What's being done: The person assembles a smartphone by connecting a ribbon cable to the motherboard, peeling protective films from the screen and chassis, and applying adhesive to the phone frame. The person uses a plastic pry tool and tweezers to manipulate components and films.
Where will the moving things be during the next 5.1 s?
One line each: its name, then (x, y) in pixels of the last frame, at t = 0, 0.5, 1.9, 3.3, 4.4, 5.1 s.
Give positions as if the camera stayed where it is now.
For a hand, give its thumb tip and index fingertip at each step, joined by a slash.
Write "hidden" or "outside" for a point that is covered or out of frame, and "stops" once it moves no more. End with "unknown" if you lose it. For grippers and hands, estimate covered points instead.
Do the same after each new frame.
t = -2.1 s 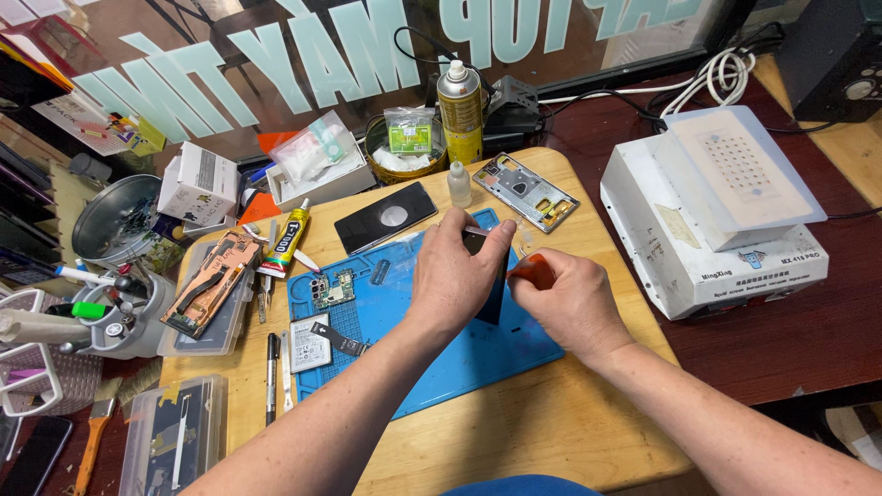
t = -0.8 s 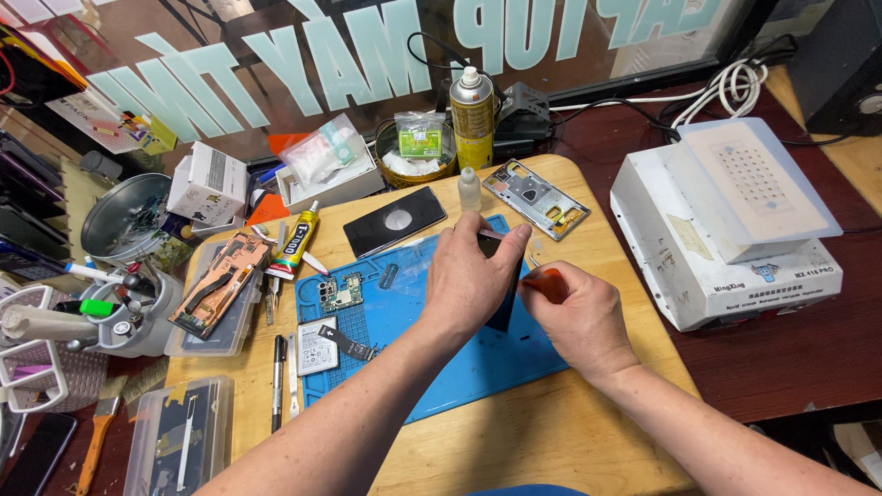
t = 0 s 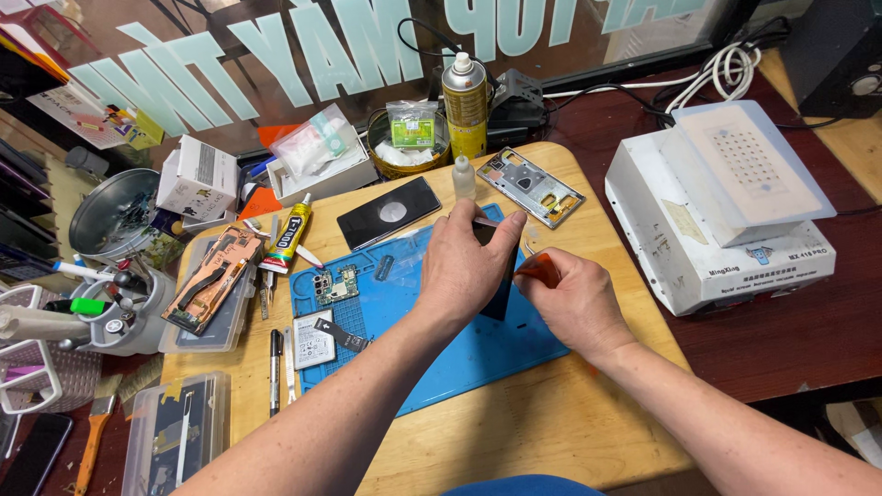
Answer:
orange plastic film: (536, 270) (538, 270) (529, 274) (524, 284) (570, 370) (568, 372)
right hand: (518, 278)/(523, 277) (518, 279)/(524, 281) (511, 285)/(519, 280) (511, 295)/(521, 292) stops

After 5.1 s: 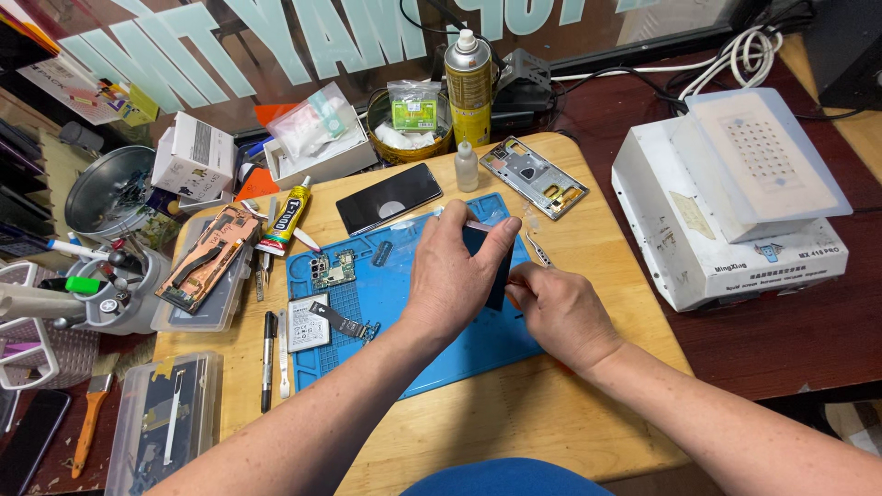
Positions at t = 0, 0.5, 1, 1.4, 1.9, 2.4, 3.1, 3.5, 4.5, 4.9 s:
phone screen with pink metal frame: (496, 270) (494, 273) (497, 272) (494, 274) (493, 270) (461, 276) (436, 291) (451, 286) stops
orange plastic film: (562, 365) (560, 366) hidden hidden hidden (460, 230) (442, 345) (421, 356) (428, 350) (428, 349)
small clear dropper bottle: (467, 167) (467, 167) (467, 167) (467, 167) (467, 167) (467, 167) (452, 163) (468, 264) (475, 284) (479, 287)
left hand: (515, 223)/(472, 226) (514, 221)/(472, 228) (515, 224)/(473, 228) (516, 226)/(475, 229) (511, 224)/(472, 231) (417, 213)/(416, 249) (362, 253)/(394, 242) (384, 240)/(416, 233) (385, 246)/(407, 244) (384, 244)/(406, 245)
right hand: (511, 286)/(516, 287) (509, 287)/(511, 291) (509, 285)/(511, 286) (510, 279)/(513, 282) (512, 272)/(512, 273) (456, 256)/(458, 228) (445, 178)/(451, 152) (461, 287)/(455, 248) (468, 305)/(470, 268) (469, 306)/(473, 271)

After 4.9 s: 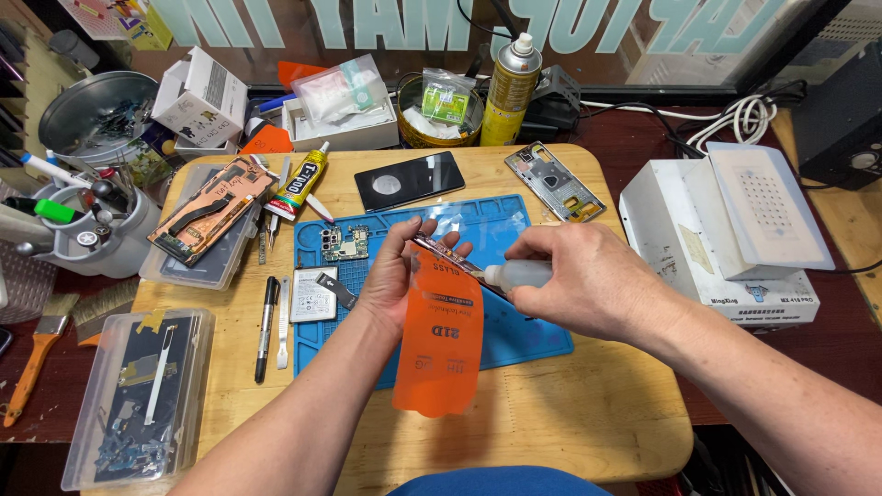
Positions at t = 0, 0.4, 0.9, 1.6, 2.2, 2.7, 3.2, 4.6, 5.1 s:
phone screen with pink metal frame: (471, 273) (472, 274) (480, 274) (459, 274) (515, 262) (542, 266) (519, 259) (531, 256) (531, 259)
orange plastic film: (441, 332) (440, 330) (458, 322) (517, 219) (594, 305) (584, 316) (568, 326) stops
small clear dropper bottle: (521, 276) (520, 277) (542, 220) (498, 162) stops
left hand: (417, 219)/(434, 224) (418, 220)/(435, 226) (414, 218)/(429, 229) (404, 211)/(406, 218) (532, 193)/(482, 218) (576, 219)/(547, 226) (547, 214)/(531, 222) (553, 218)/(536, 229) (552, 222)/(535, 231)
right hand: (512, 292)/(513, 260) (513, 294)/(516, 261) (527, 215)/(532, 195) (498, 178)/(519, 139) (544, 252)/(539, 243) (565, 267)/(563, 265) (543, 258)/(544, 255) (551, 258)/(544, 257) (553, 257)/(546, 254)

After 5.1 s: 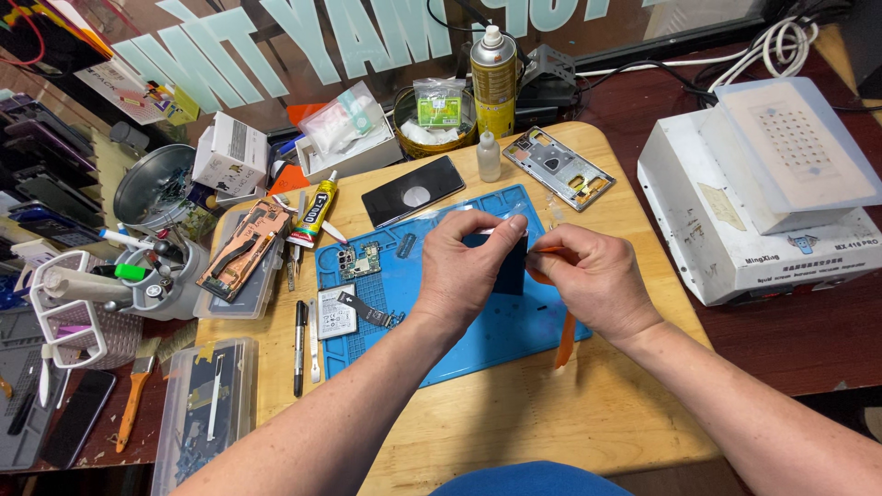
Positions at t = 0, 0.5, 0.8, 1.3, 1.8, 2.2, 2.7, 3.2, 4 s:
phone screen with pink metal frame: (509, 263) (508, 264) (513, 266) (505, 267) (509, 261) (507, 263) (506, 265) (505, 265) (484, 260)
orange plastic film: (568, 328) (585, 331) (596, 343) (573, 344) (568, 336) (567, 341) (572, 351) (560, 345) (528, 233)
left hand: (520, 223)/(511, 234) (522, 225)/(509, 235) (524, 223)/(512, 232) (521, 217)/(509, 228) (521, 219)/(510, 231) (521, 220)/(510, 233) (519, 218)/(506, 231) (519, 218)/(504, 229) (449, 192)/(463, 213)
right hand: (537, 256)/(529, 254) (533, 259)/(530, 254) (526, 272)/(529, 265) (525, 274)/(528, 269) (527, 276)/(526, 270) (530, 276)/(528, 271) (528, 280)/(528, 278) (532, 270)/(526, 272) (534, 250)/(524, 225)

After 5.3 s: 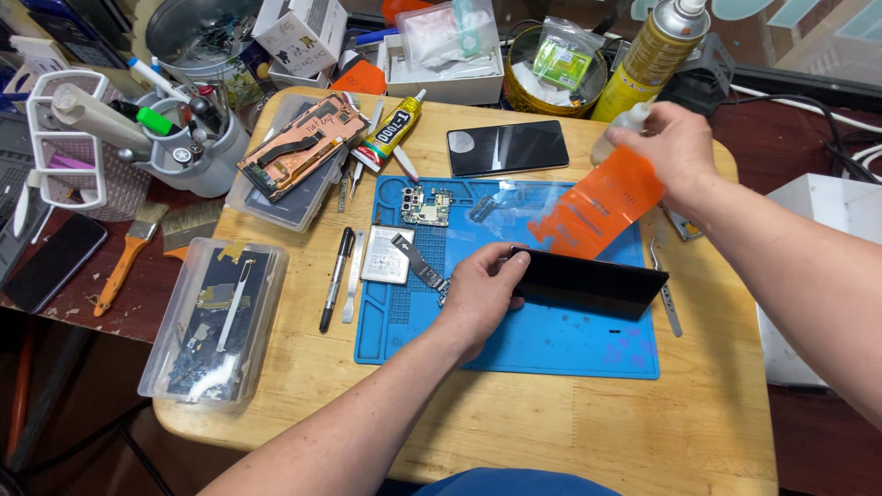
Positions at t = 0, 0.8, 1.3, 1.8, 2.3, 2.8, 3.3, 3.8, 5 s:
phone screen with pink metal frame: (586, 285) (577, 286) (578, 291) (588, 269) (548, 300) (556, 299) (575, 322) (576, 321) (584, 324)
orange plastic film: (599, 209) (601, 210) (600, 218) (594, 213) (531, 390) (505, 364) (495, 327) (451, 326) (451, 326)
small clear dropper bottle: (620, 135) (643, 265) (645, 270) (740, 248) (623, 151) stops
left hand: (524, 256)/(528, 253) (526, 250)/(531, 251) (525, 253)/(528, 252) (523, 263)/(532, 256) (486, 277)/(511, 207) (518, 243)/(528, 175) (519, 269)/(522, 260) (539, 236)/(520, 224) (532, 204)/(533, 199)
right hand: (611, 132)/(622, 119) (623, 288)/(628, 247) (620, 289)/(630, 251) (753, 229)/(729, 221) (611, 162)/(629, 135) (569, 277)/(557, 266) (596, 318)/(613, 325) (606, 289)/(610, 290) (586, 235)/(584, 239)

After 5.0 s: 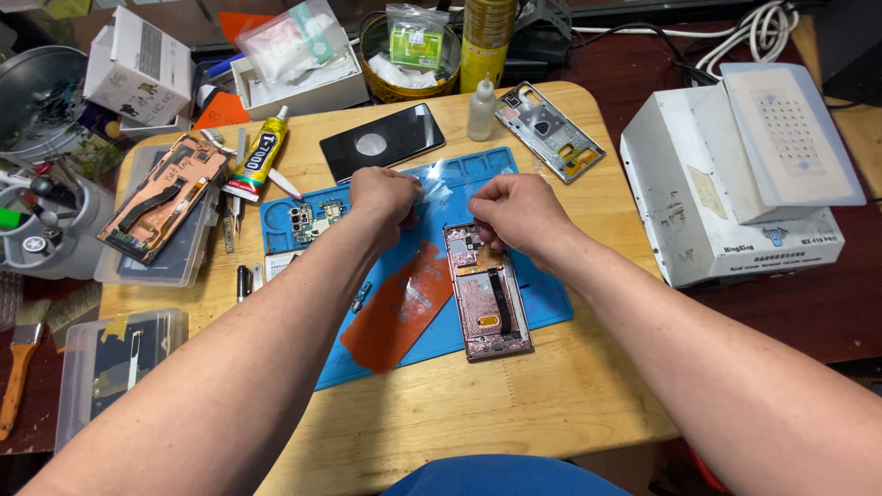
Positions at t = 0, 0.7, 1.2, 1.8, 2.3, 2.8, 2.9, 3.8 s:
small clear dropper bottle: (481, 110) (481, 110) (481, 110) (481, 110) (481, 110) (476, 115) (477, 110) (497, 247)
clear plastic film: (431, 186) (364, 310) (367, 303) (366, 304) (365, 307) (356, 312) (357, 307) (366, 316)
left hand: (420, 190)/(420, 186) (452, 263)/(437, 257) (452, 272)/(445, 260) (446, 271)/(445, 265) (451, 276)/(445, 264) stops
right hand: (469, 206)/(471, 210) (465, 239)/(468, 243) (459, 243)/(462, 249) (460, 243)/(463, 245) (450, 247)/(478, 216) (468, 118)/(481, 88) (475, 117)/(488, 89) (501, 264)/(500, 231)

